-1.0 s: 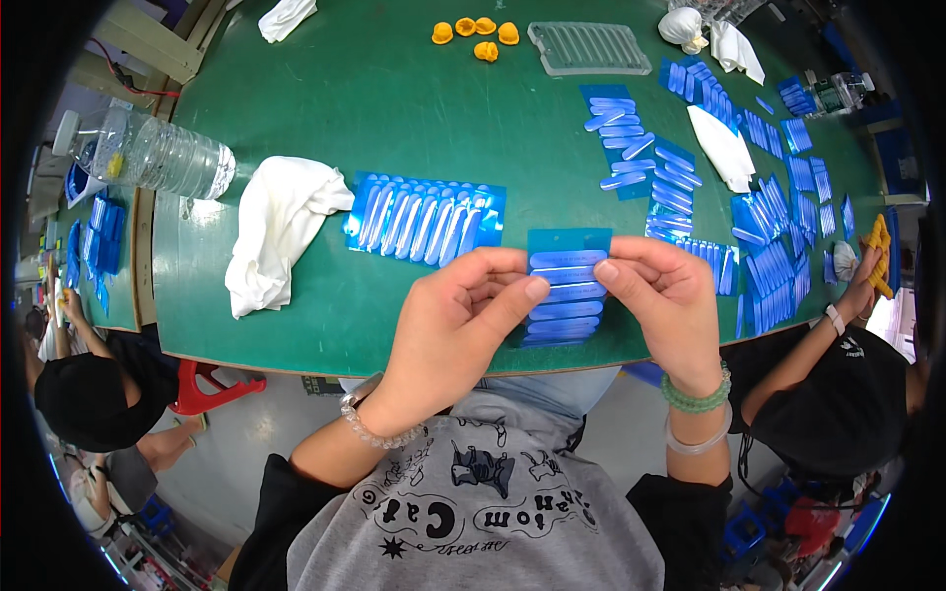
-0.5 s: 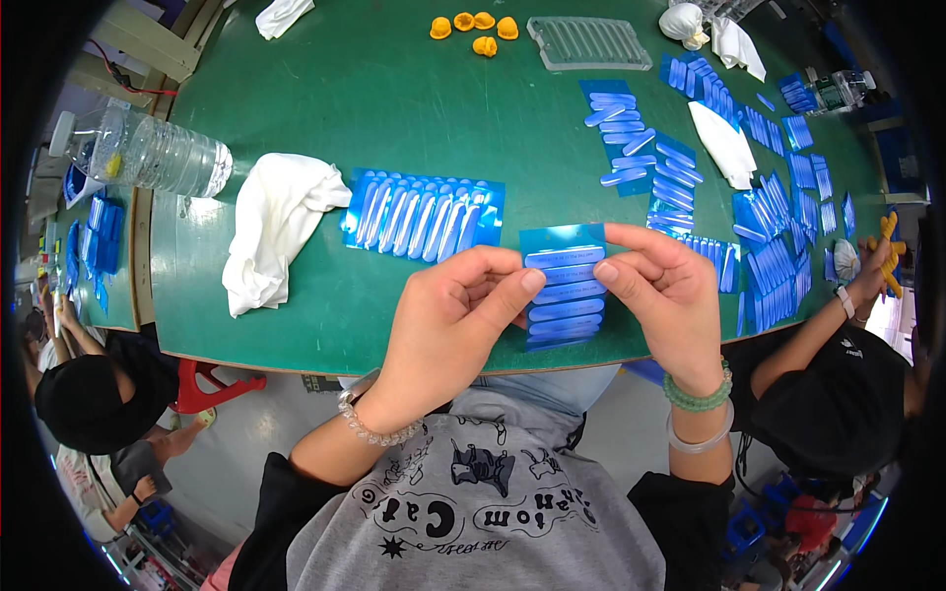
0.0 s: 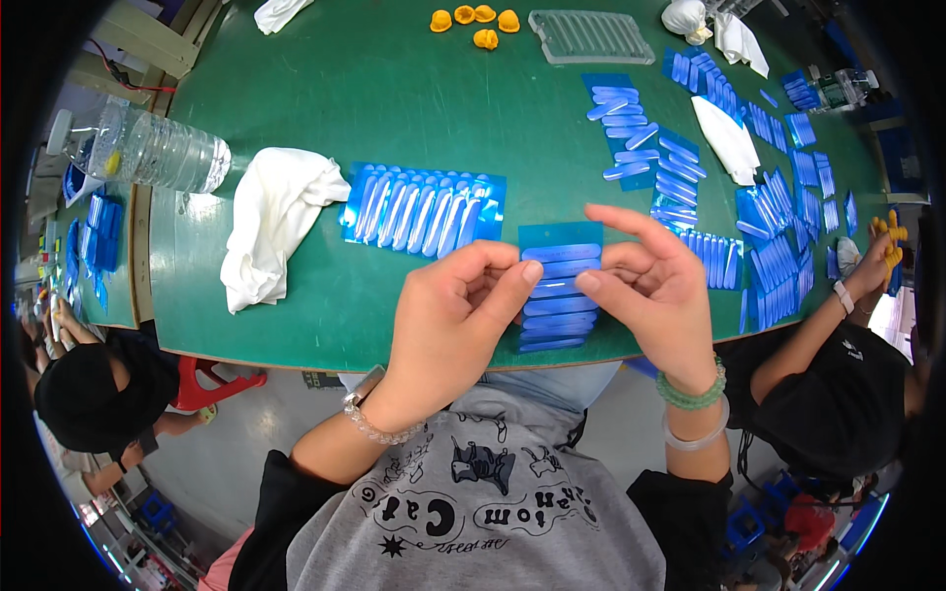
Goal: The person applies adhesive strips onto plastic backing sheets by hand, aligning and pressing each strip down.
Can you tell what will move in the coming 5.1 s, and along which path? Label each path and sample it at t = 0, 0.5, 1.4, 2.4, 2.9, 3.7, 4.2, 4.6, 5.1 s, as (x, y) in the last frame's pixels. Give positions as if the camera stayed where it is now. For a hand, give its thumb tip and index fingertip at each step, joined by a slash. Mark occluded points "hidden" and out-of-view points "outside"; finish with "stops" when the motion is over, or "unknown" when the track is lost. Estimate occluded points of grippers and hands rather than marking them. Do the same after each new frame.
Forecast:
blue backing sheet with adhesive strips: (559, 288) (557, 291) (567, 296) (562, 293) (558, 285) (560, 267) stops
left hand: (533, 272)/(528, 274) (547, 280)/(510, 201) (545, 284)/(542, 261) (552, 275)/(546, 234) (552, 264)/(544, 249) (546, 293)/(550, 249) (548, 300)/(551, 245) (554, 298)/(524, 208) (552, 296)/(524, 211)
right hand: (586, 279)/(590, 211) (594, 279)/(594, 203) (609, 291)/(593, 214) (576, 279)/(580, 219) (584, 271)/(583, 241) (601, 281)/(608, 263) (607, 272)/(611, 261) (600, 270)/(608, 260) (601, 266)/(606, 259)

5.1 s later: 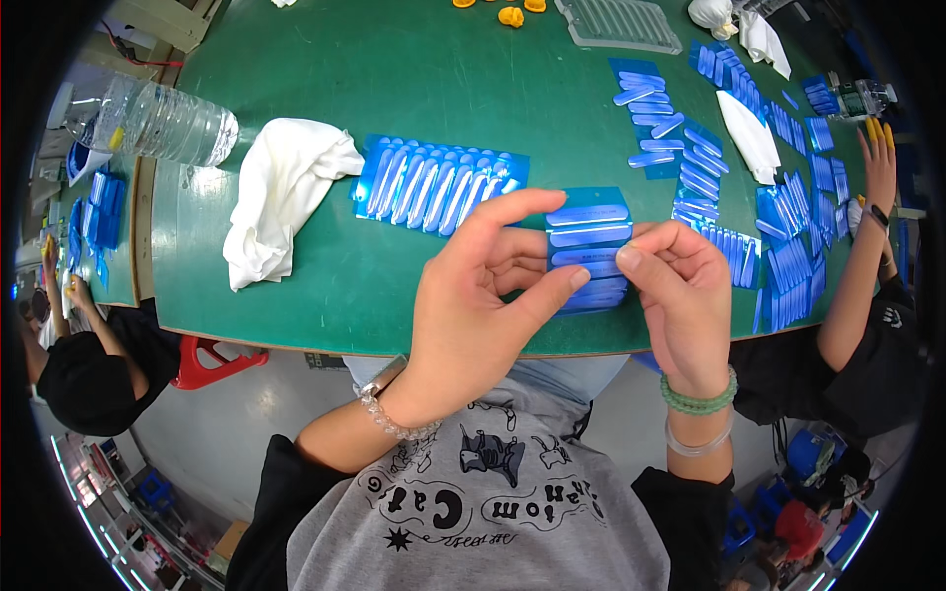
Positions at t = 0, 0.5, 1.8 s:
left hand: (574, 282)/(549, 192) (574, 275)/(549, 191) (572, 255)/(507, 151)
right hand: (625, 254)/(630, 247) (623, 252)/(629, 242) (601, 262)/(635, 171)

